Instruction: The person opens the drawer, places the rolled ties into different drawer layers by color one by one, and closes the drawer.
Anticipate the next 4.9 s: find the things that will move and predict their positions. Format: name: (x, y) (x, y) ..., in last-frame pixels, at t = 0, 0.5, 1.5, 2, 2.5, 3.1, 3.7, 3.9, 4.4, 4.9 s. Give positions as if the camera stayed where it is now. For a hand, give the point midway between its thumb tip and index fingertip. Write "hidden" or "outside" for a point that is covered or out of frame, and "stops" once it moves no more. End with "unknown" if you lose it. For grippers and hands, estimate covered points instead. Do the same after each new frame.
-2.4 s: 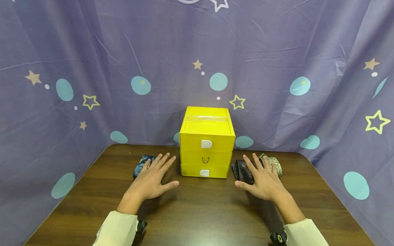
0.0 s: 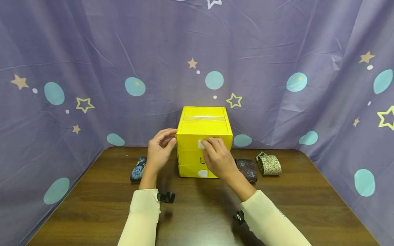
right hand: (198, 146) (195, 142) (195, 142) (194, 142) (195, 143) (194, 146) (194, 148) (194, 149) (193, 153) (193, 154)

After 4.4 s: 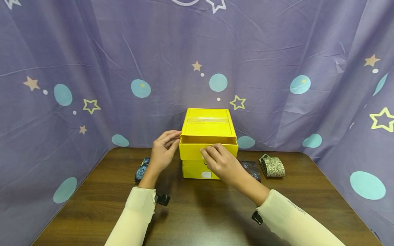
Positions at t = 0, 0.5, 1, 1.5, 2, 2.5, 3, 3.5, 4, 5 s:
yellow drawer with white handle: (208, 148) (209, 149) (209, 151) (209, 151) (209, 152) (209, 154) (209, 155) (209, 156) (209, 157) (208, 160)
right hand: (198, 153) (198, 155) (200, 158) (199, 160) (200, 162) (199, 164) (199, 167) (200, 169) (199, 171) (198, 178)

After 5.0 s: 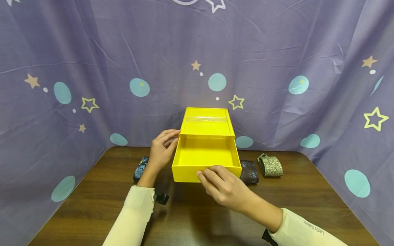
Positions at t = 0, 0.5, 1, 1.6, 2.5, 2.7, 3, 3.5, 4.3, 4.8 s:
right hand: (196, 176) (195, 179) (195, 181) (205, 168) (247, 149) (253, 148) (255, 147) (258, 155) (263, 167) (261, 165)

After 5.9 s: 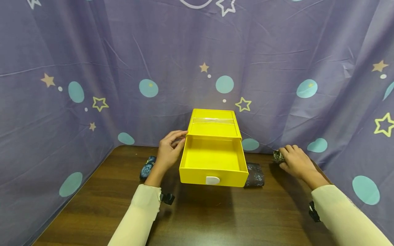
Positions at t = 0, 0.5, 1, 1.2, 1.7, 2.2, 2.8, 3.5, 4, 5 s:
green floral rolled tie: (281, 156) (283, 147) (279, 139) (276, 135) (269, 132) (262, 132) (251, 134) (231, 139) (219, 142) (213, 152)
right hand: (276, 158) (278, 149) (274, 140) (272, 137) (264, 133) (258, 132) (244, 135) (224, 141) (214, 143) (205, 153)

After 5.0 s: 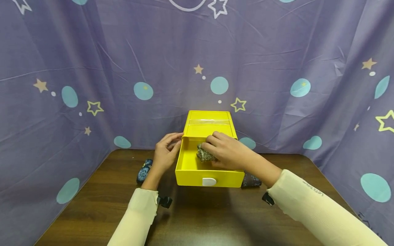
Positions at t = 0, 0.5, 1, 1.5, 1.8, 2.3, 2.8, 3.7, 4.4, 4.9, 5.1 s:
right hand: (201, 154) (201, 155) (198, 159) (200, 156) (201, 151) (198, 156) (193, 175) (198, 184) (199, 179) stops

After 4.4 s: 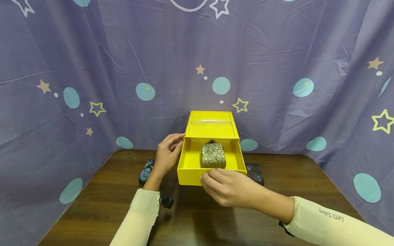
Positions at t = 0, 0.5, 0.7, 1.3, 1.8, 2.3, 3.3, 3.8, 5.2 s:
yellow drawer with white handle: (212, 162) (212, 162) (212, 162) (212, 161) (213, 160) (213, 159) (213, 157) (212, 156) (212, 153)
right hand: (200, 181) (200, 180) (201, 179) (201, 175) (201, 173) (202, 169) (201, 166) (202, 163) (201, 158)

